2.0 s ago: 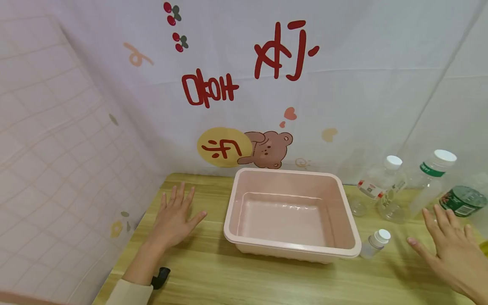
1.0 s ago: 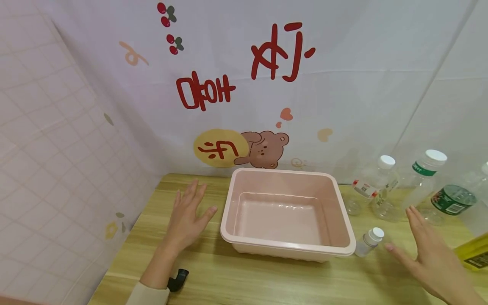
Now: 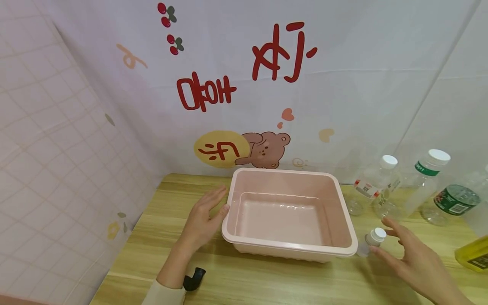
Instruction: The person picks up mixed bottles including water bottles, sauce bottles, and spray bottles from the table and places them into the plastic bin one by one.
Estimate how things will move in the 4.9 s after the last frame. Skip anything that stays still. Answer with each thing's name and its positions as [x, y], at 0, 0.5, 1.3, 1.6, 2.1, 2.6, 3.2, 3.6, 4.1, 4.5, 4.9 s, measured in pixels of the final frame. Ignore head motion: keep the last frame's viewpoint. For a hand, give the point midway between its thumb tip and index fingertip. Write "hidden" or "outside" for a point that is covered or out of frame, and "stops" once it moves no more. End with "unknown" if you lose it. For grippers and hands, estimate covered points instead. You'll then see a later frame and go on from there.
small white-capped pill bottle: [371, 241] [372, 241] [374, 241] [378, 236] [385, 221] [389, 203] [363, 182] [343, 178] [319, 170] [303, 163] [288, 158]
right hand: [379, 235] [379, 238] [379, 240] [385, 233] [393, 219] [397, 199] [371, 180] [353, 178] [325, 167] [308, 159] [289, 153]

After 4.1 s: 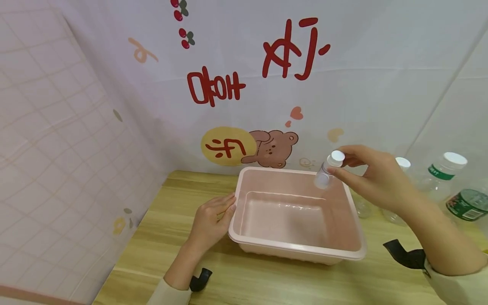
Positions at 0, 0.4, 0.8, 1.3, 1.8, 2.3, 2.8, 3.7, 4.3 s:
small white-capped pill bottle: [329, 169] [312, 161] [296, 156] [282, 162] [269, 177] [263, 186] [259, 195] [260, 200] [260, 201]
right hand: [334, 167] [317, 158] [298, 151] [283, 157] [270, 173] [264, 182] [262, 193] [263, 196] [266, 183]

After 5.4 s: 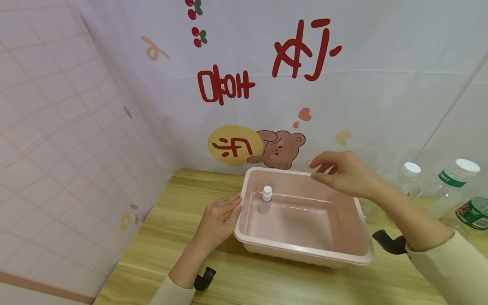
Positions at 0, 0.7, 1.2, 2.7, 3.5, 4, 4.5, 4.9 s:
clear water bottle with red and white label: [396, 184] [396, 184] [396, 184] [388, 193] [388, 191] [394, 187] [402, 182] [406, 174]
right hand: [313, 174] [354, 176] [384, 176] [409, 169] [403, 175] [413, 168] [420, 161] [428, 150]

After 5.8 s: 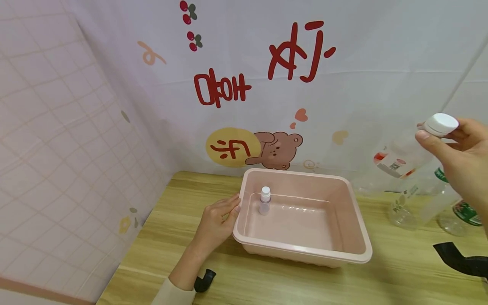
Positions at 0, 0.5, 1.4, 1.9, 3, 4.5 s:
clear water bottle with red and white label: [399, 159] [380, 160] [329, 162] [310, 168] [294, 183] [288, 191]
right hand: [425, 128] [402, 132] [337, 135] [314, 143] [291, 162] [288, 174]

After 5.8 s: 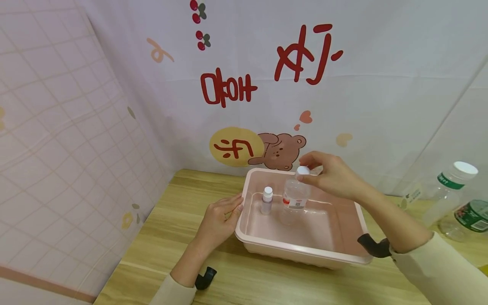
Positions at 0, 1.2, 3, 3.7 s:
right hand: [299, 172] [383, 166] [473, 164] [459, 174]

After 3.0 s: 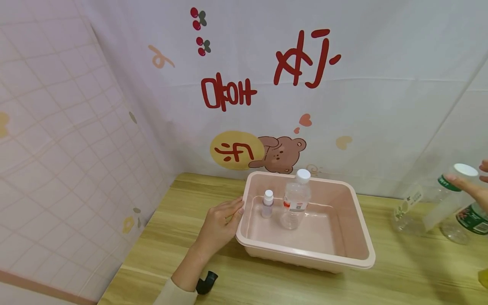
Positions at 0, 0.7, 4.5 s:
right hand: [474, 166] [460, 177] unknown

